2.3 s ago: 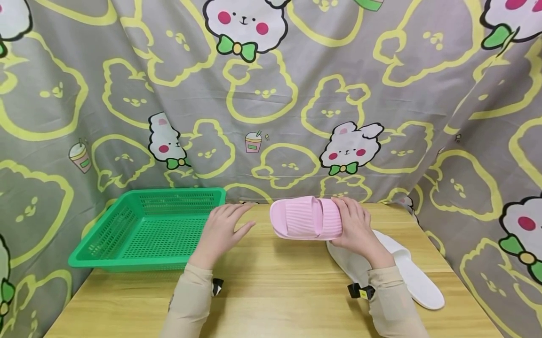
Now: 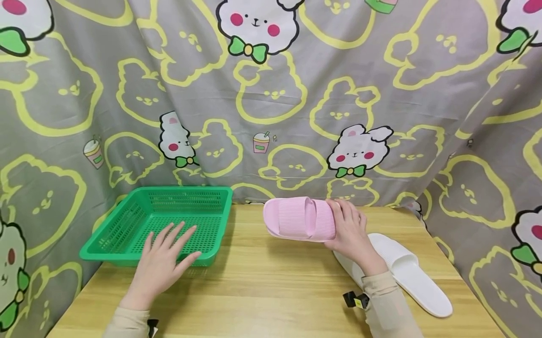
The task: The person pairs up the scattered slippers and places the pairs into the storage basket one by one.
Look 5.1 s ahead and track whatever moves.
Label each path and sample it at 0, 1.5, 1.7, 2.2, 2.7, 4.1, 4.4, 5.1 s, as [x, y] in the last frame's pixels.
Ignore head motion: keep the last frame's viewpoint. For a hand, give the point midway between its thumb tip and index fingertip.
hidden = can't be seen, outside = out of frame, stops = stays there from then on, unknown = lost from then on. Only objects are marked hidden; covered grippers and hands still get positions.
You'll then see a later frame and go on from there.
nested pair of pink slippers: [303, 220] [274, 209] [271, 208] [262, 201] [251, 196] [221, 193] [216, 193] [208, 193]
left hand: [197, 243] [166, 253] [164, 255] [160, 259] [162, 261] [163, 267] stops
right hand: [326, 224] [296, 212] [294, 211] [285, 205] [274, 200] [246, 196] [240, 196] [232, 195]

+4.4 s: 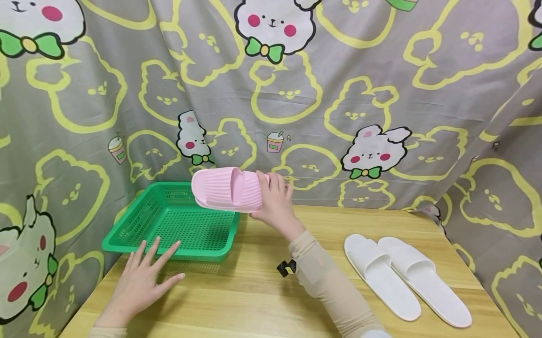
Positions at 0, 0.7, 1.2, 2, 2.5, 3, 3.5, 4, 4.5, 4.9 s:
nested pair of pink slippers: [230, 191] [222, 190] [216, 189] [207, 188] [204, 187] [203, 187] [198, 187] stops
right hand: [253, 194] [245, 193] [238, 192] [228, 188] [223, 188] [220, 189] [214, 188] [212, 188] stops

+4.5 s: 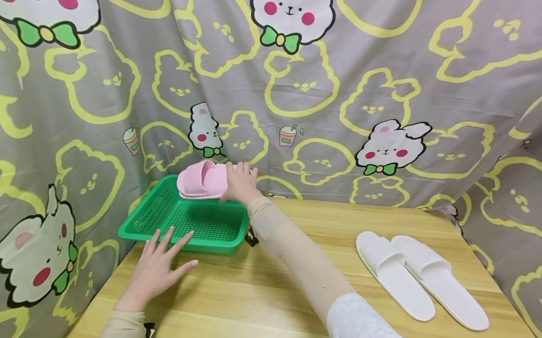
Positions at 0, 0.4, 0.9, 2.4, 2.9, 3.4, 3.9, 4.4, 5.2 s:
nested pair of pink slippers: [209, 181] [208, 183] [204, 186] [205, 193] [202, 194] [201, 197] [202, 200] stops
right hand: [223, 182] [221, 183] [217, 187] [214, 194] stops

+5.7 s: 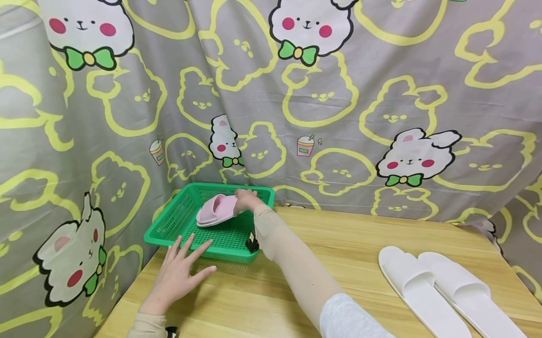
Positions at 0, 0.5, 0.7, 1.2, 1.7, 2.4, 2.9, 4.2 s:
nested pair of pink slippers: [221, 209] [223, 211] [224, 211] [226, 212] [227, 213] [227, 212] [228, 213] [230, 217]
right hand: [232, 204] [231, 198] [232, 197] [243, 187] stops

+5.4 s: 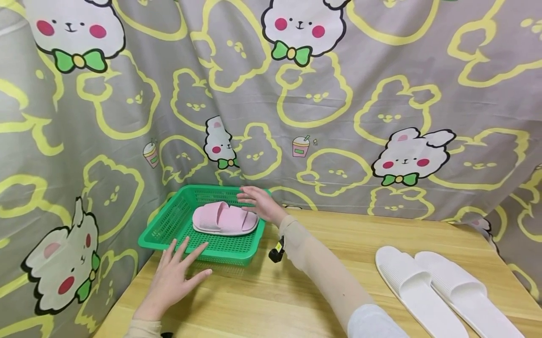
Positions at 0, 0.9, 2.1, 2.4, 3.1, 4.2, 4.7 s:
left hand: [208, 260] [208, 259] [207, 259] [207, 258] [207, 252] [243, 242] [258, 240]
right hand: [240, 190] [248, 198] [281, 205] [296, 205] [331, 209] [375, 227] [394, 244]

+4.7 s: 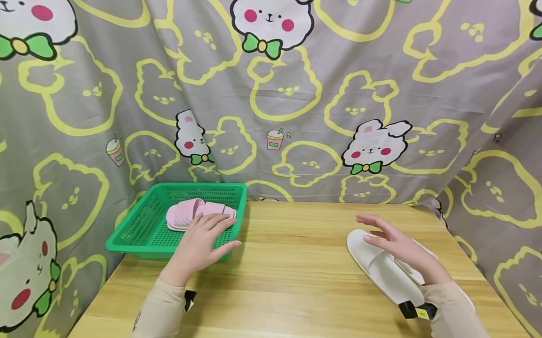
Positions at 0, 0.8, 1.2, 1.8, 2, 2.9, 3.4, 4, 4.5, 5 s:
left hand: [237, 234] [262, 233] [279, 234] [297, 234] [303, 234] [323, 237] [332, 236] unknown
right hand: [363, 228] [390, 242] [398, 250] [404, 252] [403, 253] [403, 254] [406, 252] [410, 249] [413, 248] [415, 245]

